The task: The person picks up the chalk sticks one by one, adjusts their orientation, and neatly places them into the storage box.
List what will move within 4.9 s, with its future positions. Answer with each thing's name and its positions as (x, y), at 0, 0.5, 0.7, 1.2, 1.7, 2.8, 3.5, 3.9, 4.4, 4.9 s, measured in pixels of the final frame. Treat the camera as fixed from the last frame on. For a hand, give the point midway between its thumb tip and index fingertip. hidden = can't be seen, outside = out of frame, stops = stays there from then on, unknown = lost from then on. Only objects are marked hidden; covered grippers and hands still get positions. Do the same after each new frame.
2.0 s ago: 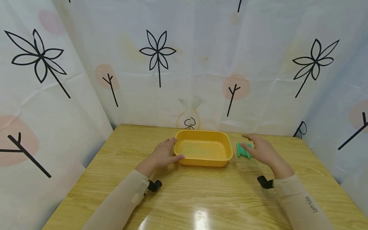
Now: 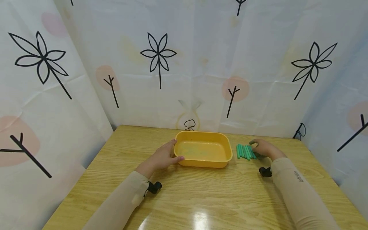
green chalk stick: (253, 152) (253, 152) (253, 152) (256, 150) (257, 146) (232, 126) (207, 128) (197, 133) (193, 143) (190, 149)
right hand: (252, 147) (252, 151) (252, 151) (255, 149) (254, 142) (231, 123) (206, 124) (196, 130) (192, 140) (188, 147)

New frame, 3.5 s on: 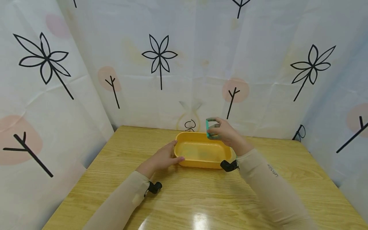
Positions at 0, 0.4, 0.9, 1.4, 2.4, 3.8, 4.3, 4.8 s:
green chalk stick: (208, 128) (198, 134) (193, 143) (190, 149) (181, 151) stops
right hand: (206, 125) (196, 131) (192, 141) (189, 147) (192, 147) (216, 141) (226, 138) (237, 136)

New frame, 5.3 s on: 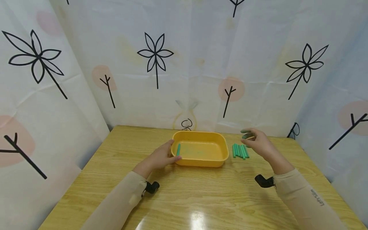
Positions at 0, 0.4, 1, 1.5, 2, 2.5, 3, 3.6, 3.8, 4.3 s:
green chalk stick: (246, 151) (246, 151) (246, 151) (246, 151) (246, 151) (247, 151) (247, 151) (250, 150) (250, 148) (243, 141)
right hand: (240, 135) (246, 136) (247, 140) (248, 143) (246, 147) (246, 149) (247, 151) (250, 148) (250, 146) (243, 138)

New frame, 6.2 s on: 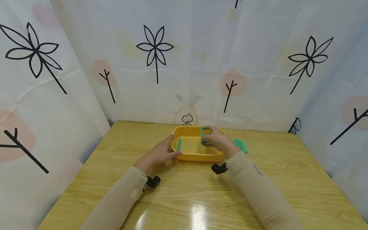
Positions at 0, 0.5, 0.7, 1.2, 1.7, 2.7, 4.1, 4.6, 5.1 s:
green chalk stick: (202, 136) (194, 142) (192, 143) (189, 144) (181, 145) stops
right hand: (201, 134) (194, 140) (191, 141) (187, 142) (189, 142) (206, 134) (240, 129) (243, 134) (245, 140)

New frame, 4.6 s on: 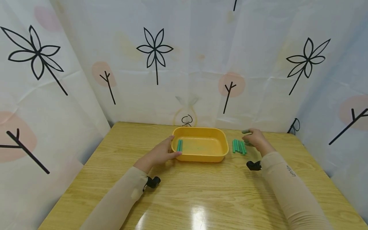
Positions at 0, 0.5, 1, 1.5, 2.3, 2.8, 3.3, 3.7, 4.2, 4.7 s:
green chalk stick: (244, 147) (244, 147) (244, 147) (244, 147) (244, 146) (241, 141) (231, 135) (219, 132) (204, 132) (196, 136)
right hand: (242, 134) (245, 140) (244, 143) (244, 145) (245, 144) (241, 138) (229, 132) (217, 129) (202, 129) (194, 134)

